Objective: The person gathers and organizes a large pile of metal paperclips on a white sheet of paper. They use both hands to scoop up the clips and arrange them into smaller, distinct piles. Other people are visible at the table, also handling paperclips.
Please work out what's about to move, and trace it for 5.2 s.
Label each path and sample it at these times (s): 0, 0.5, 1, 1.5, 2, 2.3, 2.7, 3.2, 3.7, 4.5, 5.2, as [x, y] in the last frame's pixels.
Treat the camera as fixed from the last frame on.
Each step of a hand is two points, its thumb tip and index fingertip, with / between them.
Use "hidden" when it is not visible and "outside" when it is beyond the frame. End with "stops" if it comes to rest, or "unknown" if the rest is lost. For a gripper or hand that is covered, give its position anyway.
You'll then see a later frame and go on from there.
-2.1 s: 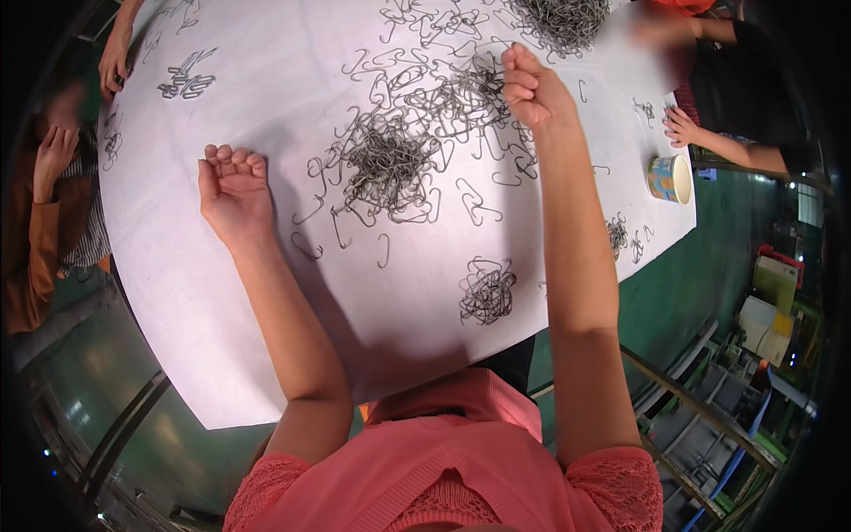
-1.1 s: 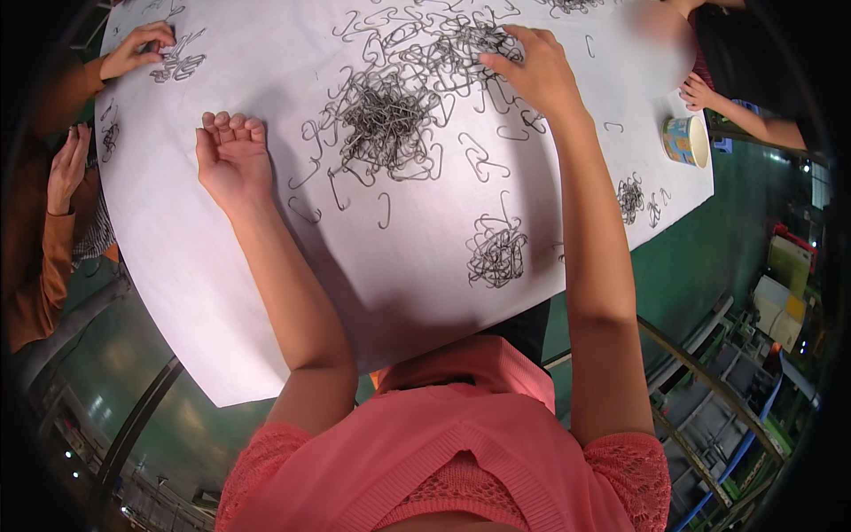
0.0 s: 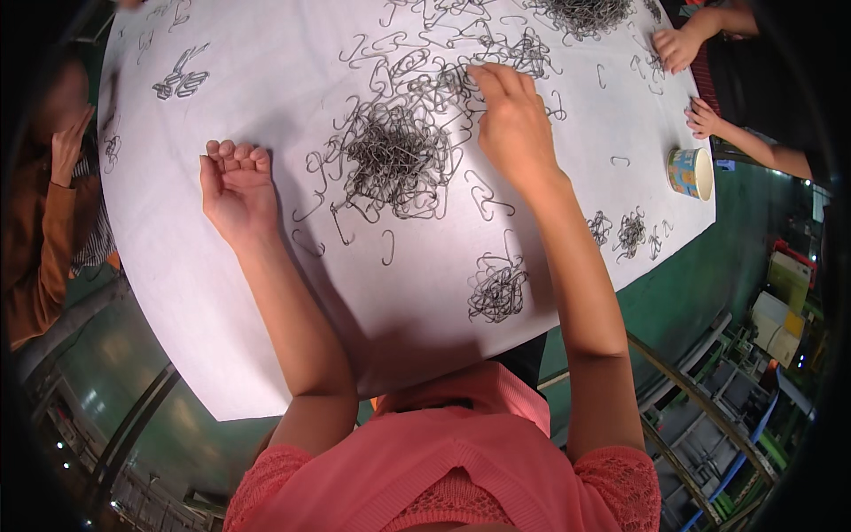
large tangled ball of metal clips: [582, 11] [582, 11] [582, 11] [582, 11] [582, 11] [582, 11] [582, 11] [582, 11] [582, 11] outside outside
loose heap of metal clips: [395, 154] [395, 154] [395, 154] [395, 154] [395, 154] [395, 154] [395, 154] [388, 139] stops
left hand: [201, 161]/[211, 152] [206, 159]/[214, 151] [207, 159]/[215, 151] [204, 162]/[214, 153] [200, 171]/[213, 164] [201, 169]/[214, 162] [203, 167]/[215, 160] [206, 162]/[217, 154] [206, 166]/[217, 159] [209, 149]/[224, 130] [476, 124]/[477, 88]
right hand: [493, 105]/[472, 87] [534, 69]/[517, 44] [451, 74]/[446, 53] [485, 28]/[491, 12] [433, 33]/[440, 33] outside [465, 29]/[446, 24] [413, 119]/[417, 79] outside outside outside

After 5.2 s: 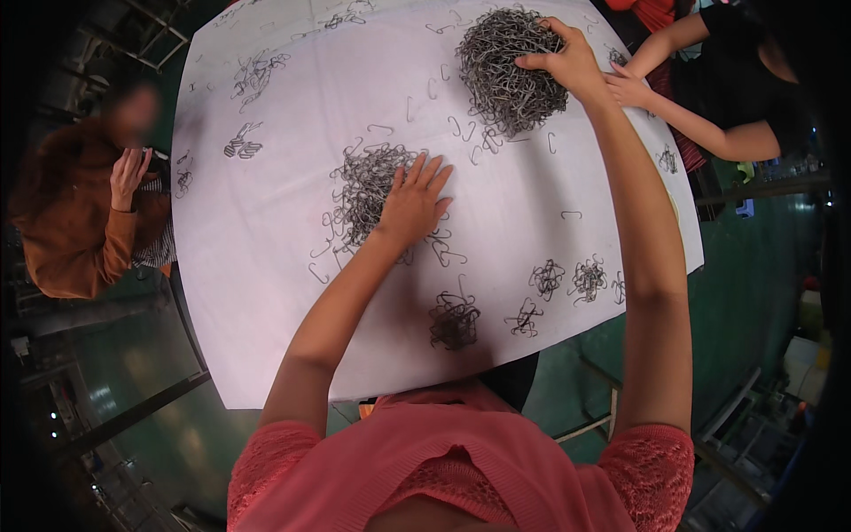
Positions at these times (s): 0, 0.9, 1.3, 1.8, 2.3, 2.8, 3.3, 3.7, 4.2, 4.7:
large tangled ball of metal clips: [512, 69] [488, 79] [512, 90] [500, 91] [500, 83] [539, 83] [554, 91] [567, 93] [547, 84] [514, 75]
left hand: [446, 194]/[446, 166] [510, 217]/[517, 190] stops
right hand: [519, 61]/[526, 31] [507, 58]/[514, 20] [541, 71]/[552, 31] [517, 58]/[532, 24] [511, 41]/[528, 7] [554, 42]/[564, 12] [553, 48]/[566, 15] [562, 39]/[569, 11] [538, 26]/outside [504, 18]/outside

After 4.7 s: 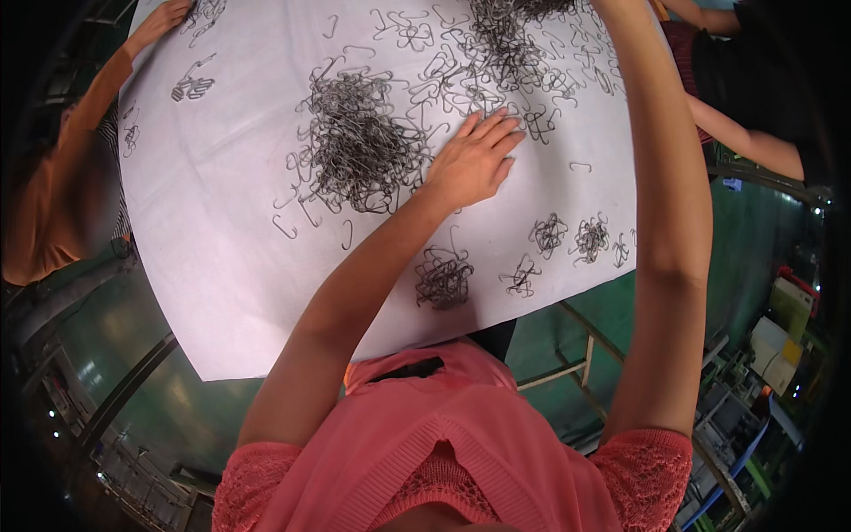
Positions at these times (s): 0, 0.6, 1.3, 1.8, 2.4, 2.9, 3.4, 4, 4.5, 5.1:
large tangled ball of metal clips: [543, 4] [534, 5] outside outside outside outside outside outside hidden hidden
single metal clip: hidden hidden hidden hidden hidden hidden outside outside [638, 214] [619, 244]
right hand: outside outside outside outside outside outside outside outside [645, 213]/[638, 212] [620, 254]/[625, 248]

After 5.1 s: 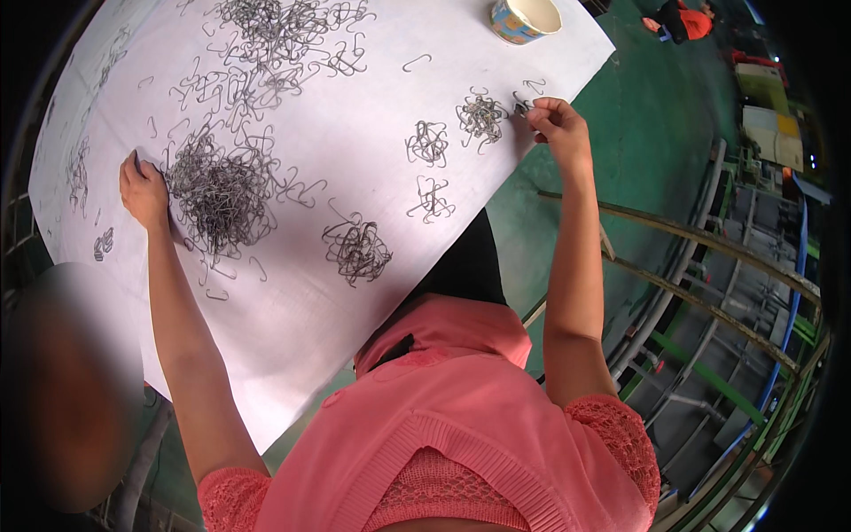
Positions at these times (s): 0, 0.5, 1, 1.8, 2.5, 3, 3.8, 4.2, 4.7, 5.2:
single metal clip: hidden hidden [357, 45] [362, 63] [352, 234] hidden hidden hidden hidden hidden
right hand: [530, 112]/[533, 104] [508, 112]/[511, 104] [368, 82]/[361, 61] [373, 66]/[373, 63] [368, 233]/[365, 226] [294, 170]/[279, 152] [280, 69]/[274, 60] [308, 44]/[270, 36] [306, 92]/[287, 80] [295, 37]/[280, 27]

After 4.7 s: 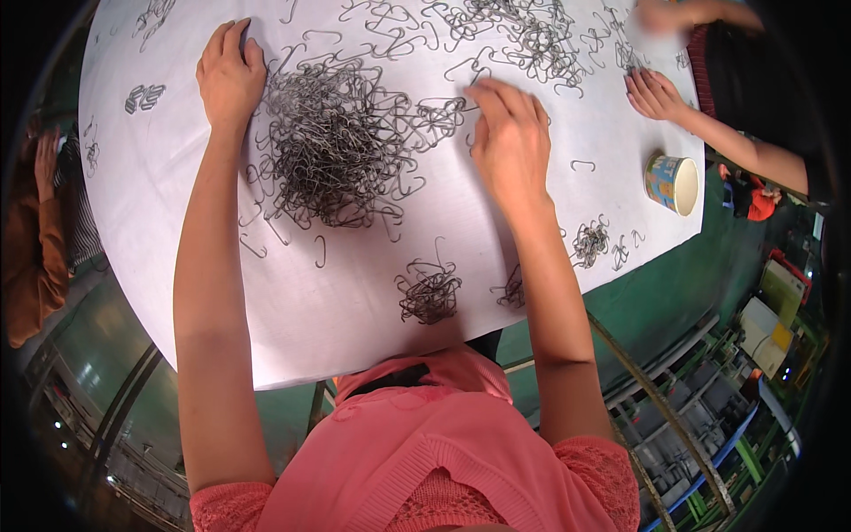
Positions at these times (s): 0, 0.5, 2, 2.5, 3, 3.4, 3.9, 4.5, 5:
small tangle of metal clips: hidden hidden hidden [562, 48] [439, 34] stops
small cluster of metal clips: hidden hidden hidden hidden [523, 63] [523, 63] [523, 63] [523, 63] [570, 52]
right hand: [482, 112]/[474, 84] [508, 47]/[501, 24] outside [553, 42]/[558, 34] [447, 40]/[441, 34] [586, 48]/[574, 33] [588, 24]/[579, 18] [577, 103]/[564, 76] [573, 111]/[550, 86]

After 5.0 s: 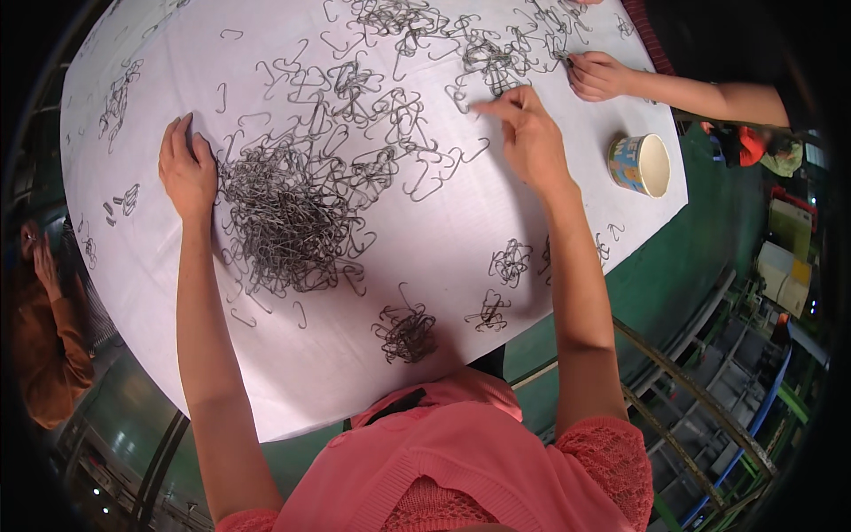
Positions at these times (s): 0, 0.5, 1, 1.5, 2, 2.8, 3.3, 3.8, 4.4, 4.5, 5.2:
small cluster of metal clips: [489, 61] [466, 94] [489, 95] [477, 73] [477, 73] [477, 73] [477, 73] [477, 73] hidden hidden hidden
single metal clip: hidden hidden hidden hidden [497, 113] [536, 155] [522, 265] hidden hidden hidden hidden
right hand: [513, 120]/[483, 101] [515, 98]/[491, 74] [507, 86]/[505, 69] [548, 50]/[546, 43] [511, 107]/[509, 93] [540, 161]/[532, 166] [531, 272]/[535, 264] [513, 211]/[517, 205] [431, 94]/[443, 91] [427, 97]/[439, 96] [456, 120]/[464, 103]

